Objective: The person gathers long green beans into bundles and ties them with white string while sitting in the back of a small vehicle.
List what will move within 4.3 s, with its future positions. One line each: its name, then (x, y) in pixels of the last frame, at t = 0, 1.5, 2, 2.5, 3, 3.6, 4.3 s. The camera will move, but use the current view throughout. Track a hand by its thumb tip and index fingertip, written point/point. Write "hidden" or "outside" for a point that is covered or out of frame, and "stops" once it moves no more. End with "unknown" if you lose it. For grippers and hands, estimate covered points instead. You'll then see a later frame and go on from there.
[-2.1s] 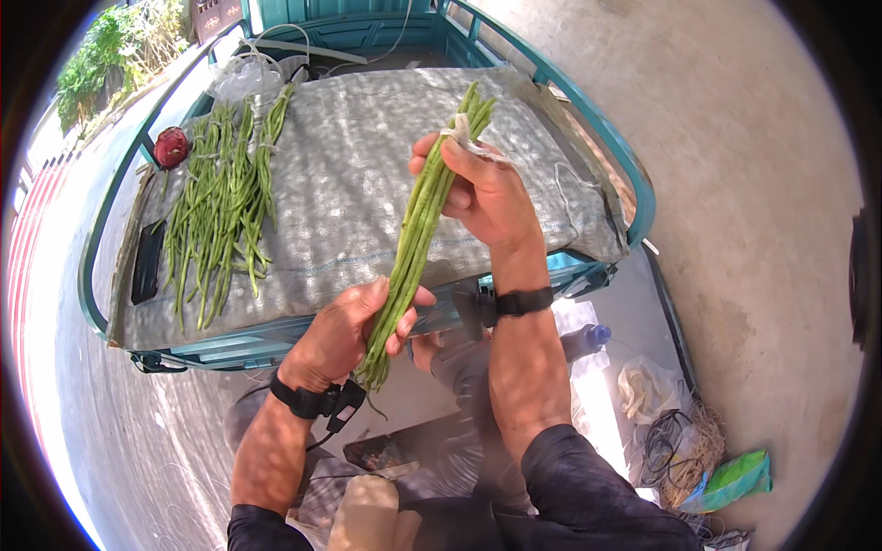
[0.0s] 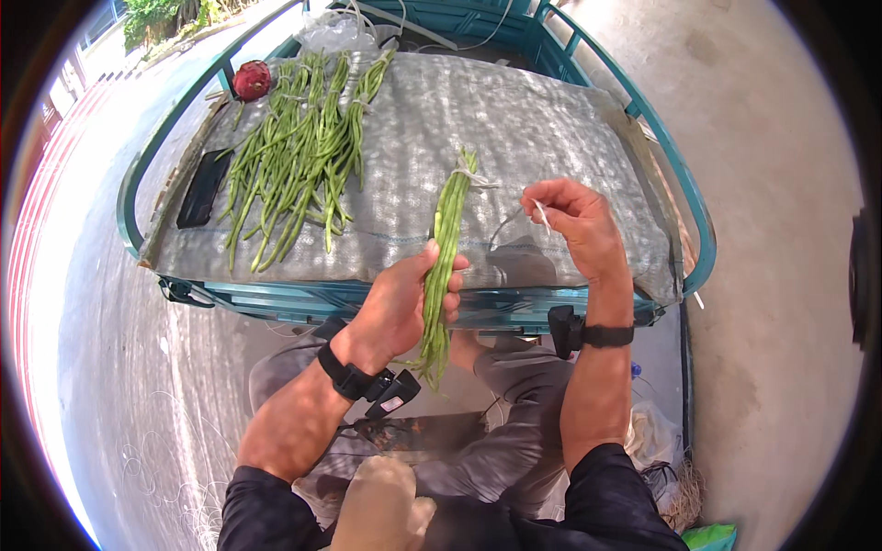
bundle of long green beans: (445, 251) (443, 262) (444, 246) (425, 257) (445, 256) (451, 221) (468, 181)
white string: (542, 215) (443, 267) (447, 250) (452, 234) (456, 220) (450, 223) (444, 227)
left hand: (430, 245)/(460, 265) (427, 240)/(461, 266) (445, 242)/(464, 271) (425, 225)/(447, 247) (439, 212)/(469, 237) (453, 220)/(477, 247) (482, 263)/(496, 264)
right hand: (542, 214)/(530, 195) (458, 252)/(457, 245) (459, 251)/(458, 244) (473, 242)/(478, 244) (465, 225)/(439, 232) (487, 206)/(488, 189) (449, 237)/(445, 215)

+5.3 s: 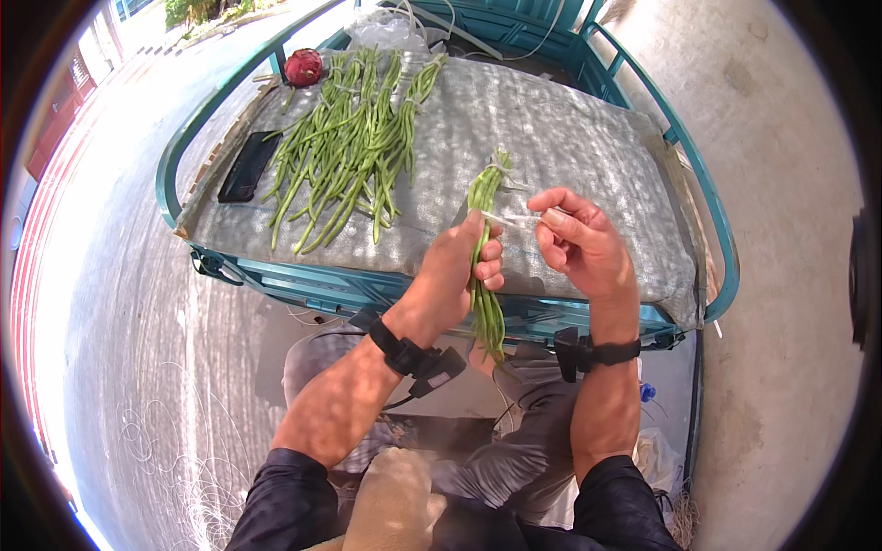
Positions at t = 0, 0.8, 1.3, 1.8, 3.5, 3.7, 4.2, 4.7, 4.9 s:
bundle of long green beans: (480, 242) (520, 243) (539, 235) (504, 209) (487, 232) (485, 233) (476, 235) (480, 240) (481, 241)
white string: (510, 220) (521, 213) (521, 228) (477, 203) (491, 218) (488, 219) (478, 222) (485, 216) (490, 213)
left hand: (479, 208)/(499, 233) (510, 206)/(549, 232) (546, 231)/(559, 257) (523, 222)/(521, 222) (481, 207)/(485, 231) (479, 207)/(465, 229) (470, 220)/(460, 220) (477, 223)/(473, 215) (479, 225)/(485, 214)
right hand: (555, 213)/(536, 207) (532, 244)/(493, 247) (519, 252)/(501, 248) (511, 202)/(517, 183) (506, 216)/(511, 221) (501, 212)/(506, 216) (493, 216)/(494, 212) stops

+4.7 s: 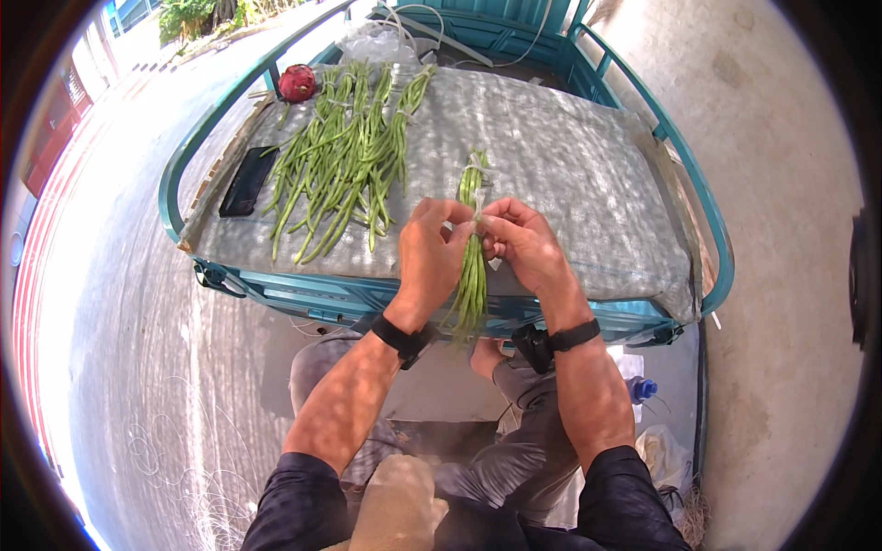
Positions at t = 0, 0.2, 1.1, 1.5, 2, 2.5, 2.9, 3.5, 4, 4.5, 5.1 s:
white string: (477, 220) (481, 218) (477, 228) (470, 224) (462, 226) (468, 227) (469, 225) (470, 232) (468, 239) stops
left hand: (469, 228)/(465, 221) (471, 230)/(476, 218) (467, 224)/(461, 217) (463, 225)/(456, 220) (462, 221)/(456, 217) (459, 217)/(454, 219) (464, 217)/(462, 225) (465, 223)/(462, 227) (450, 224)/(447, 225) (452, 226)/(444, 226) (458, 232)/(455, 237)
right hand: (487, 218)/(486, 218) (487, 219)/(486, 219) (478, 232)/(477, 225) (477, 232)/(479, 213) (472, 228)/(473, 230) (476, 231)/(475, 228) (473, 232)/(482, 230) (475, 235)/(485, 240) (488, 252)/(497, 256) (486, 258)/(497, 260) (468, 220)/(488, 228)

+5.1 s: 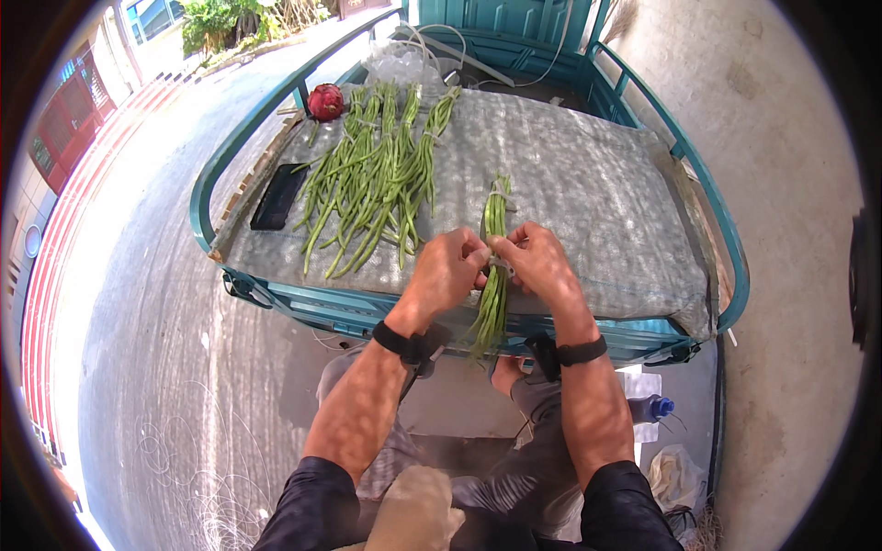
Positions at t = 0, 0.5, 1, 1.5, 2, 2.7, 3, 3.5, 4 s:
bundle of long green beans: (496, 269) (509, 260) (512, 248) (520, 232) (528, 224) (567, 217) (590, 214) (636, 216) (777, 336)
white string: (496, 262) (507, 256) (510, 254) (518, 244) (523, 234) (561, 226) (586, 223) (633, 221) (775, 340)
left hand: (486, 252)/(483, 257) (499, 251)/(493, 255) (493, 241)/(486, 241) (499, 236)/(506, 244) (497, 234)/(506, 238) (515, 249)/(520, 251) (517, 249)/(523, 249) (518, 247)/(519, 242) (511, 249)/(508, 242)
right hand: (495, 241)/(514, 248) (501, 237)/(511, 252) (508, 226)/(511, 229) (524, 209)/(523, 203) (534, 199)/(532, 193) (578, 195)/(580, 185) (610, 192)/(613, 182) (666, 191)/(669, 178) (806, 319)/(808, 299)

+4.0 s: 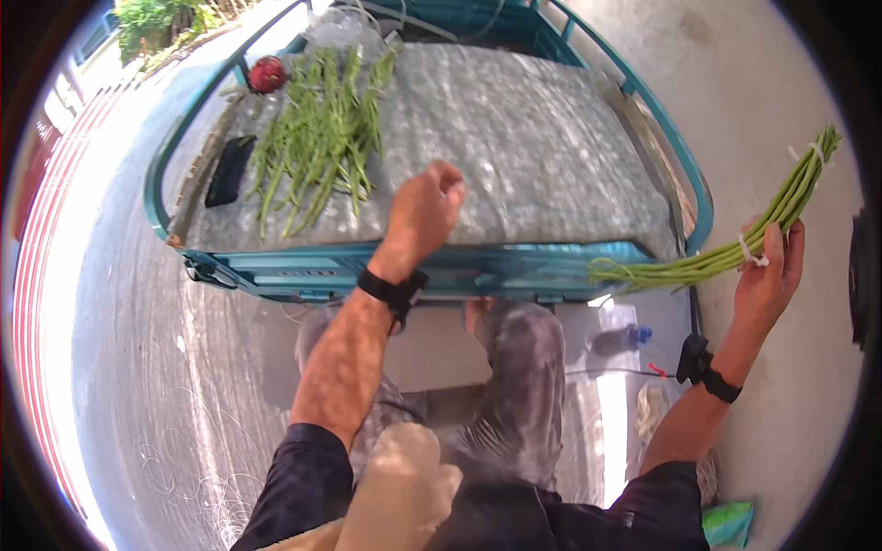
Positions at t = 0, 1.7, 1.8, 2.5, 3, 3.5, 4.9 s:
bundle of long green beans: (750, 247) (586, 345) (586, 347) (584, 354) (584, 354) (585, 355) (597, 345)
white string: (748, 251) hidden hidden (581, 366) (581, 366) (582, 368) hidden
dark bottle with blue cap: (619, 340) (619, 340) (619, 340) (636, 328) (637, 327) (631, 332) (631, 332)
left hand: (461, 186)/(457, 180) (445, 188)/(441, 184) (444, 188)/(440, 184) (442, 188)/(438, 186) (442, 189)/(438, 186) (441, 189)/(437, 186) (478, 194)/(472, 192)
right hand: (778, 228)/(777, 209) (586, 354)/(597, 350) (579, 361)/(593, 360) (620, 336)/(640, 339) (623, 335)/(643, 338) (574, 378)/(588, 375) (613, 279)/(612, 272)

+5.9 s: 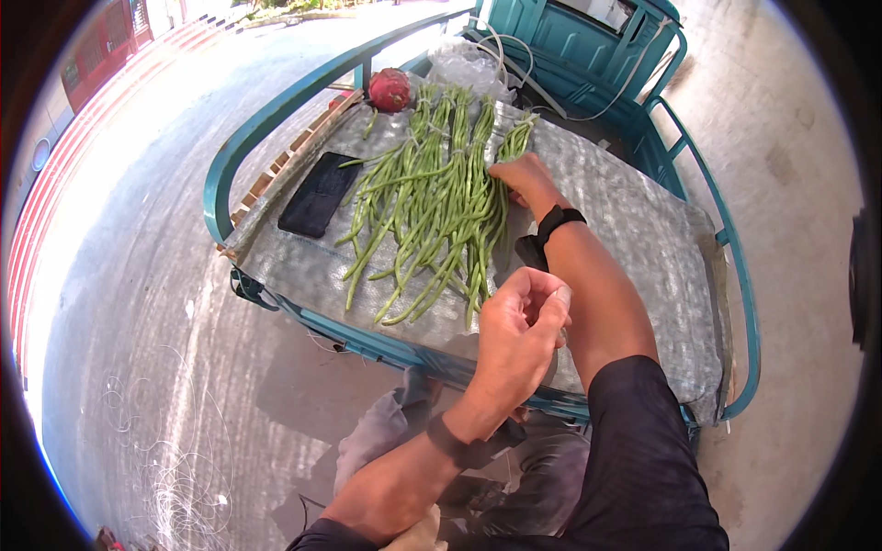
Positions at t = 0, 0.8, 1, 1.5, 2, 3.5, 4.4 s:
bundle of long green beans: (499, 190) (575, 198) (618, 204) (685, 350) (641, 473) (607, 485) (604, 464)
left hand: (567, 293)/(565, 296) (554, 272)/(551, 274) (545, 266)/(544, 267) (599, 285)/(622, 275) (670, 433)/(662, 437) (613, 447)/(608, 431) (627, 416)/(626, 411)
right hand: (490, 170)/(511, 182) (575, 173)/(568, 182) (600, 177)/(590, 188) (708, 374)/(699, 349) (606, 537)/(609, 479) (596, 492)/(599, 491) (576, 482)/(578, 484)

